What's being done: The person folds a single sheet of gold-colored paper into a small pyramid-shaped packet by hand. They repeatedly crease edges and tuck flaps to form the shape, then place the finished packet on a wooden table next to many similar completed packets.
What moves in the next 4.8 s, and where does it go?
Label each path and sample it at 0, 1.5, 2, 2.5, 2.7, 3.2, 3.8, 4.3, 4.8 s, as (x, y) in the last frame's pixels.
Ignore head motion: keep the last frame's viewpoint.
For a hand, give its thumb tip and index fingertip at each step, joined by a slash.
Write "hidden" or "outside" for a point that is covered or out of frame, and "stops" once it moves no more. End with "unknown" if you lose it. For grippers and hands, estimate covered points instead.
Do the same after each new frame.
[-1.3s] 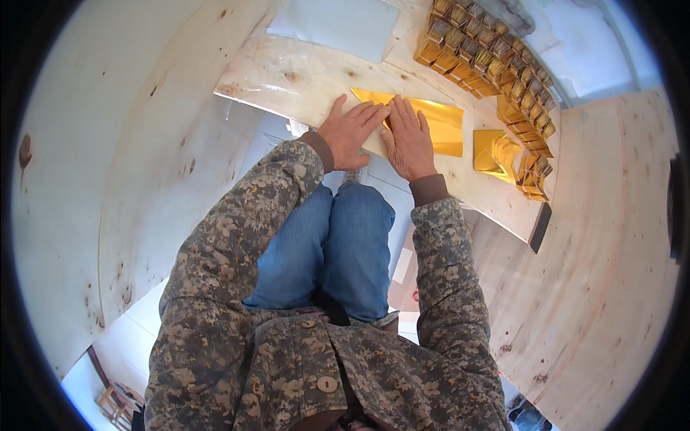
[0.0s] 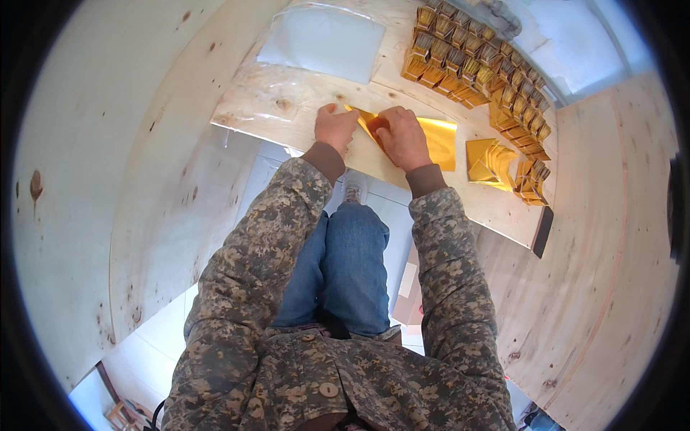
gold paper sheet: (412, 138) (401, 142) (390, 144) (388, 141) (389, 142) (390, 145) (387, 147) (389, 143) (392, 138)
left hand: (358, 113)/(341, 107) (416, 145)/(428, 126) (405, 157)/(419, 138) (405, 156)/(418, 133) (408, 151)/(417, 127) (355, 161)/(365, 124) (343, 168)/(346, 160) (350, 156)/(351, 149) (353, 149)/(353, 140)
right hand: (379, 132)/(379, 117) (436, 151)/(438, 148) (441, 174)/(456, 159) (405, 162)/(423, 139) (410, 152)/(423, 137) (404, 161)/(405, 146) (385, 181)/(392, 159) (368, 165)/(371, 153) (377, 143)/(378, 146)

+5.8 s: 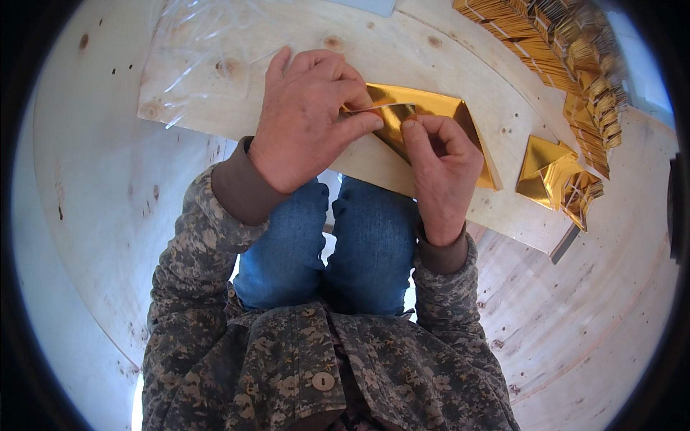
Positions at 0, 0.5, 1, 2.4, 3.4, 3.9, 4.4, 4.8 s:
gold paper sheet: (425, 124) (425, 125) (419, 124) (418, 124) (422, 125) (421, 129) (400, 127) (398, 119)
left hand: (364, 122)/(354, 109) (368, 209)/(393, 148) (367, 208)/(396, 135) (371, 198)/(392, 126) (396, 193)/(384, 114) (343, 159)/(371, 123) (309, 133)/(331, 122) (429, 197)/(449, 145)
right hand: (407, 123)/(410, 124) (419, 121)/(420, 122) (419, 124)/(431, 115) (426, 121)/(433, 117) (425, 131)/(459, 105) (385, 172)/(413, 134) (384, 195)/(417, 141) (388, 178)/(415, 135)

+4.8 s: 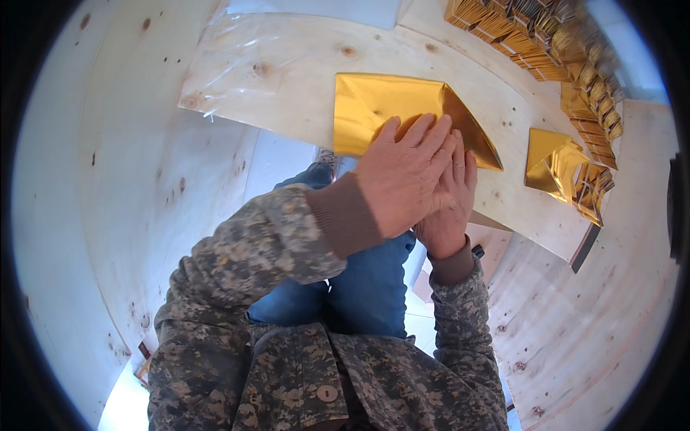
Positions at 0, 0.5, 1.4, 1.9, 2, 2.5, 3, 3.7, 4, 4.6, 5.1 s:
gold paper sheet: (408, 119) (413, 115) (403, 105) (401, 101) (400, 101) (406, 106) (405, 110) (393, 124) (393, 124) (406, 123) (413, 115)
left hand: (439, 187)/(453, 136) (400, 149)/(417, 135) (477, 149)/(466, 108) (456, 119)/(425, 67) (449, 119)/(418, 66) (408, 92)/(354, 49) (345, 139)/(350, 78) (325, 149)/(337, 132) (327, 146)/(340, 131) (336, 139)/(346, 127) (365, 118)/(358, 111)
right hand: (402, 176)/(424, 135) (516, 193)/(521, 175) (429, 151)/(431, 109) (428, 148)/(438, 101) (427, 148)/(439, 102) (428, 150)/(440, 102) (433, 149)/(441, 104) (420, 177)/(431, 123) (419, 183)/(437, 125) (441, 157)/(438, 129) (391, 143)/(399, 132)

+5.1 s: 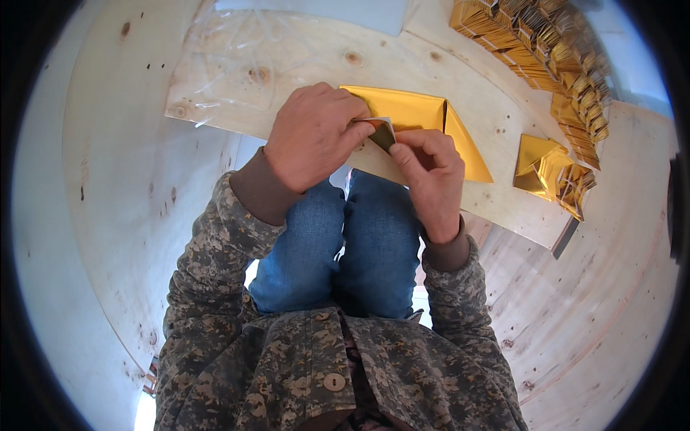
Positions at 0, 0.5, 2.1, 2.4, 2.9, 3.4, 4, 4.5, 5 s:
left hand: (368, 128)/(361, 120) (385, 117)/(378, 108) (352, 184)/(384, 130) (356, 185)/(385, 130) (358, 188)/(385, 130) (365, 184)/(385, 129) (360, 186)/(378, 130) (354, 189)/(378, 130) (354, 186)/(378, 128)
right hand: (393, 151)/(400, 141) (405, 130)/(403, 128) (419, 121)/(428, 122) (420, 121)/(432, 120) (419, 119)/(429, 121) stops

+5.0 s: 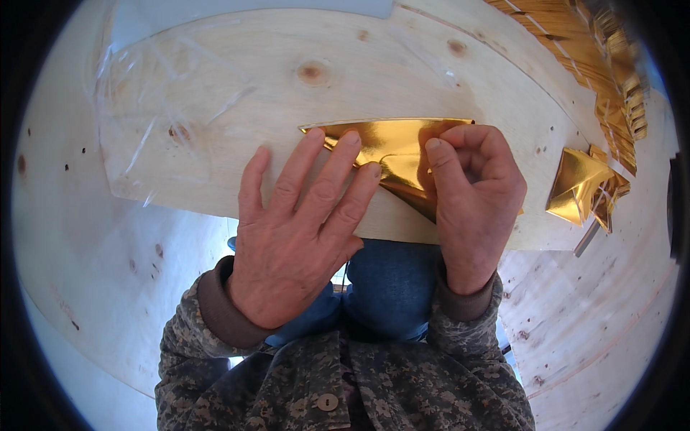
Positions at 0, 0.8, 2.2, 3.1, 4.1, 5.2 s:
gold paper sheet: (410, 158) (409, 158) (412, 158) (412, 158) (441, 167) (434, 165)
left hand: (347, 241)/(370, 170) (377, 254)/(366, 168) (409, 243)/(389, 139) (411, 238)/(390, 135) (403, 226)/(390, 125) (399, 246)/(424, 157)
right hand: (432, 141)/(441, 143) (432, 141)/(439, 141) (432, 141)/(442, 147) (431, 139)/(439, 146) (491, 182)/(486, 145) (459, 159)/(441, 111)

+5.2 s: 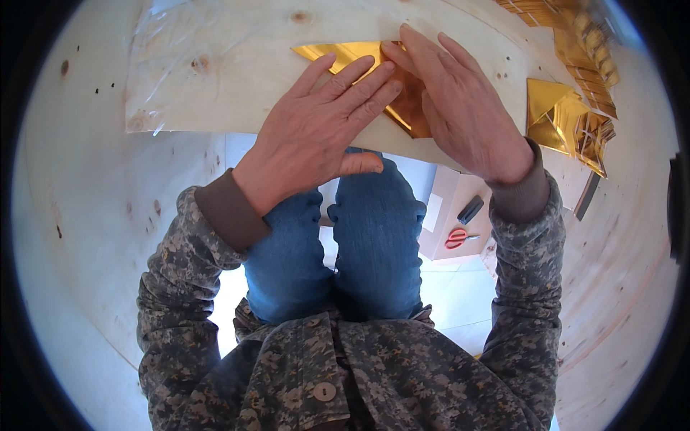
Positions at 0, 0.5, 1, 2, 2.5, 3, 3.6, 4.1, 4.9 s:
gold paper sheet: (401, 84) (399, 82) (399, 81) (399, 83) (392, 79) (400, 85) (402, 82) (405, 82) (390, 94)
left hand: (384, 172)/(395, 85) (364, 156)/(402, 99) (362, 155)/(404, 115) (366, 155)/(402, 106) (358, 142)/(344, 58) (363, 150)/(345, 53) (351, 166)/(394, 112) (358, 166)/(395, 108) (321, 115)/(337, 93)
right hand: (422, 78)/(395, 33) (402, 93)/(398, 38) (397, 98)/(391, 45) (405, 88)/(395, 45) (404, 91)/(392, 44) (406, 89)/(393, 45) (408, 87)/(393, 45) (405, 87)/(395, 41) (420, 91)/(421, 41)

